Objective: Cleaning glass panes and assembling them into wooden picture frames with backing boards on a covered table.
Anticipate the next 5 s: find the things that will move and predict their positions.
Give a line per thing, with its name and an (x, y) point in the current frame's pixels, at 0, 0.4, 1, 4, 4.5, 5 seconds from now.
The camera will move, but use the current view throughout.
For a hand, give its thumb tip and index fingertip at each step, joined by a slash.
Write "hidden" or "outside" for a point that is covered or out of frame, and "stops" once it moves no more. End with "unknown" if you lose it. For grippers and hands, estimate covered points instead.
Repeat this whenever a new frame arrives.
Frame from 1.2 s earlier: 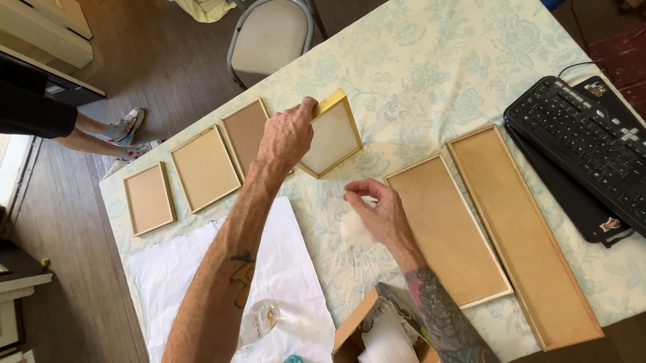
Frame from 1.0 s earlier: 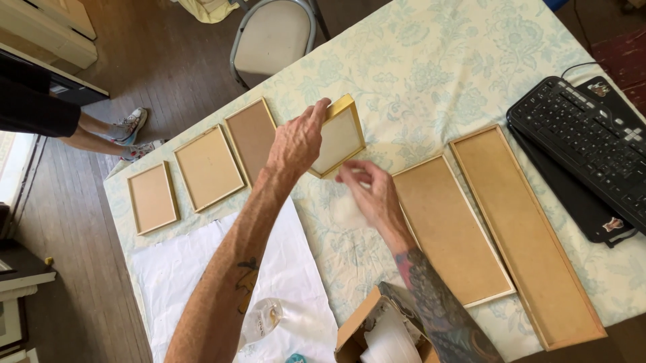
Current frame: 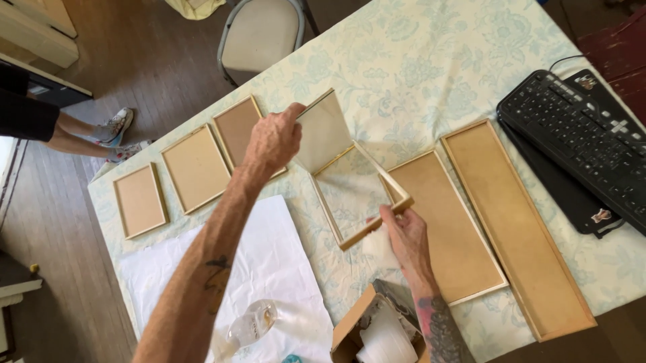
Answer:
light wooden picture frame: (360, 197) (352, 164) (332, 152) stops
white backing board: (321, 131) (215, 87) (258, 200) (321, 179) stops
clear glass pane: (321, 131) (215, 88) (255, 203) hidden hidden outside
white tissue wad: (378, 245) (370, 228) (359, 240) hidden hidden hidden
left hand: (300, 132)/(307, 116) (153, 91)/(158, 65) (186, 207)/(179, 187) (230, 328)/(203, 299) outside/(232, 334) (247, 352)/(238, 327)
right hand: (379, 207)/(383, 208) (376, 194)/(368, 205) (347, 209)/(346, 203) unknown

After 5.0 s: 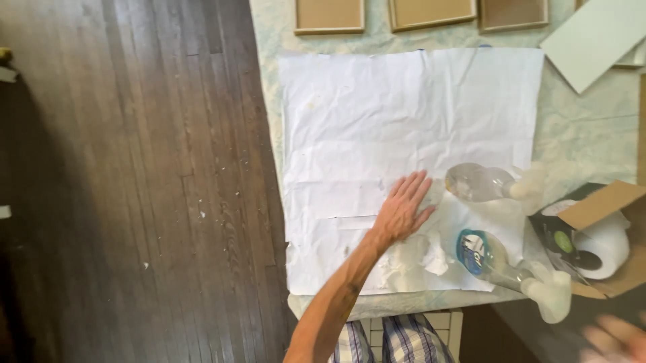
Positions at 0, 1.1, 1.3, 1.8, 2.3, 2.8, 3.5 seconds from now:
clear glass pane: (565, 272) (396, 171) (391, 176) (324, 174) (328, 172) (333, 168) (333, 168)
white tissue wad: hidden (465, 280) (461, 283) (407, 202) (401, 187) (378, 251) (475, 340)
left hand: (434, 208)/(429, 180) (299, 193)/(278, 180) (290, 201)/(279, 199) (285, 219)/(283, 224) (262, 199)/(268, 192) (300, 237)/(301, 228) (466, 330)/(461, 315)
right hand: (643, 320)/(603, 314) (479, 233)/(485, 218) (474, 240)/(477, 225) (397, 170)/(398, 161) (389, 164)/(388, 156) (383, 233)/(379, 224) (515, 354)/(487, 326)

